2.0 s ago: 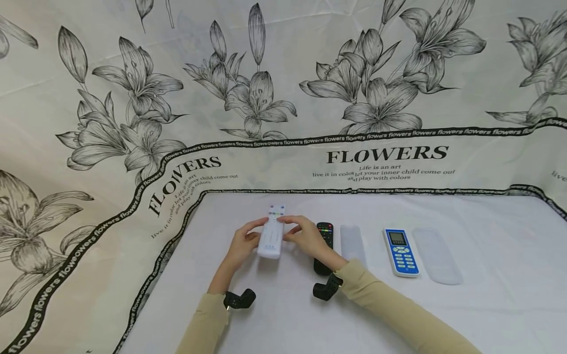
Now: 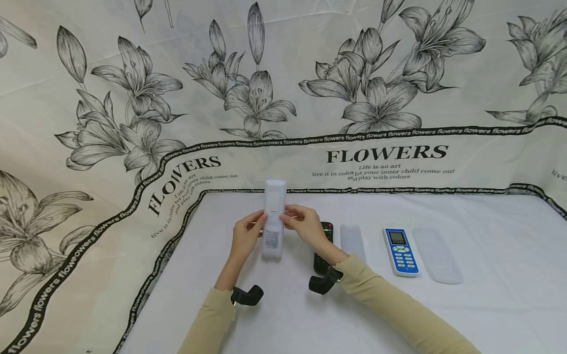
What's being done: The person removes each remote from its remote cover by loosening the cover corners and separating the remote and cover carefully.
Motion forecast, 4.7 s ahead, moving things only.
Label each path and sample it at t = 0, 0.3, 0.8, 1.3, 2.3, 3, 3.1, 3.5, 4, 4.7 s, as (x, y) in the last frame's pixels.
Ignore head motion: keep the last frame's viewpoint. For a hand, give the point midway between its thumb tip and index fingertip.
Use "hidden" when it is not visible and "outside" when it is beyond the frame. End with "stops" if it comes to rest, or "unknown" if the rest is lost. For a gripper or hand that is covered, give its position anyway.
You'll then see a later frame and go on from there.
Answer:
white remote control: (274, 220) (274, 224) (273, 230) (272, 237) (270, 242) stops
translucent silicone remote cover: (274, 220) (274, 224) (273, 230) (272, 237) (270, 242) stops
left hand: (275, 212) (275, 215) (275, 220) (275, 226) (273, 233) (270, 230) (270, 227) (272, 217) (277, 214) (277, 209)
right hand: (290, 211) (291, 213) (291, 222) (290, 230) (288, 235) (290, 230) (291, 227) (291, 219) (289, 214) (289, 210)

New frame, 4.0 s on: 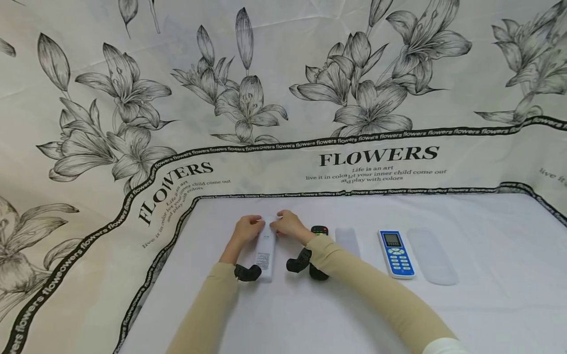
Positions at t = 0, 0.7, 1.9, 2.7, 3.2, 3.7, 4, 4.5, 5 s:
left hand: (271, 219) (271, 214) (267, 213) (264, 210) stops
right hand: (283, 218) (283, 214) (282, 212) (277, 213) (280, 211) (281, 209) (279, 209) (284, 207) (282, 204)

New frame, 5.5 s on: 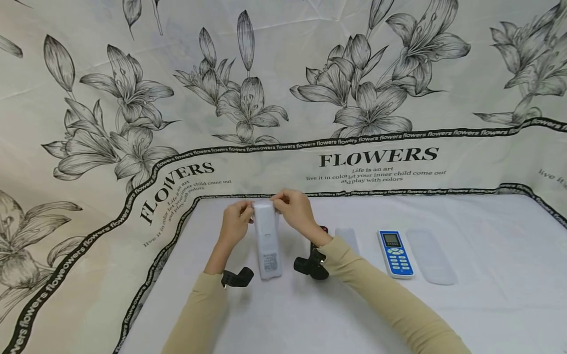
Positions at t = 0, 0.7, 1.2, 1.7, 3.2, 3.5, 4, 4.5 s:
white remote control: (267, 241) (265, 229) stops
left hand: (263, 205) (264, 201) (262, 205) (264, 214) (262, 219) (262, 221) (262, 224) (263, 226)
right hand: (282, 200) (281, 200) (280, 201) (285, 205) (283, 220) stops

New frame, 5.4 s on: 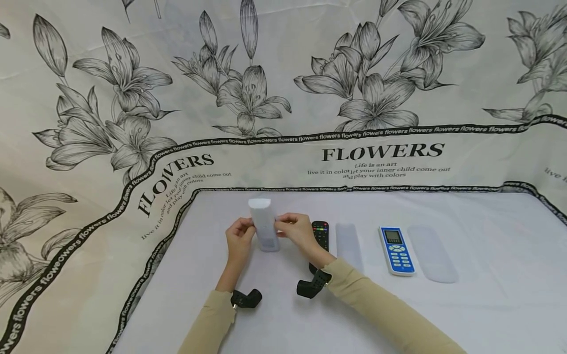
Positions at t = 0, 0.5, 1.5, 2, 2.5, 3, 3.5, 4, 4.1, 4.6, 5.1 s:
white remote control: (265, 226) (265, 226) (265, 225) (265, 225) (265, 225) (264, 229) (261, 246) (260, 259) stops
left hand: (263, 226) (264, 228) (265, 230) (265, 232) (265, 233) (265, 235) (264, 237) (265, 242) (264, 241) (262, 231) (263, 230)
right hand: (284, 222) (284, 223) (285, 226) (286, 229) (286, 230) (286, 232) (286, 240) (285, 248) (285, 247) (284, 238) (284, 236)

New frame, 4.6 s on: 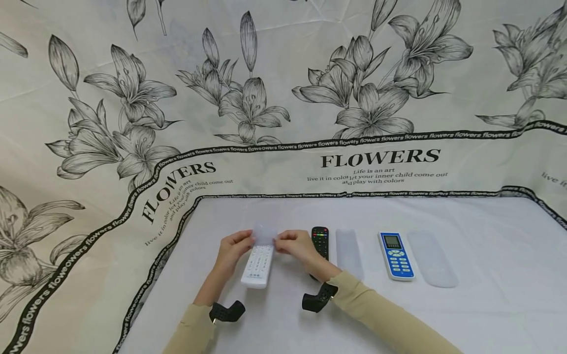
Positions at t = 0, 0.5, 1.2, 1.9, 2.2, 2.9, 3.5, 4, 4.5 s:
white remote control: (260, 262) (264, 262) (263, 234) (265, 235) (264, 238) stops
translucent silicone remote cover: (264, 238) (265, 237) (266, 243) (267, 246) (266, 249) (267, 249) (267, 249) stops
left hand: (263, 236) (264, 235) (262, 235) (264, 240) (265, 244) (267, 247) (267, 247) (267, 249) (268, 252)

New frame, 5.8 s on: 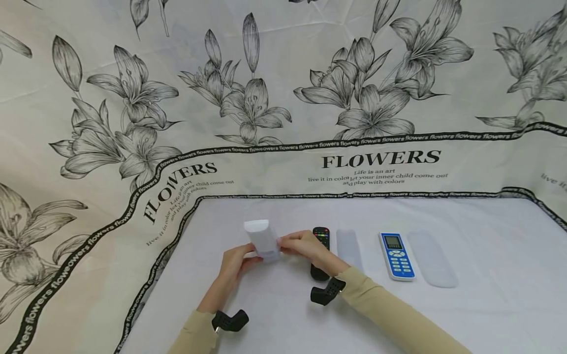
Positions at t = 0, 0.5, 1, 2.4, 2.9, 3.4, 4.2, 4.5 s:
white remote control: (263, 242) (262, 263) (265, 270) (271, 262) (272, 259) (276, 254) (277, 246) (276, 248)
translucent silicone remote cover: (268, 252) (266, 236) (269, 234) (275, 243) (275, 240) (278, 235) (279, 226) (281, 227)
left hand: (266, 245) (267, 235) (269, 235) (274, 249) (280, 256) (285, 253) (287, 244) (286, 243)
right hand: (287, 242) (286, 241) (289, 238) (296, 220) (296, 216) (297, 211) (294, 200) (287, 202)

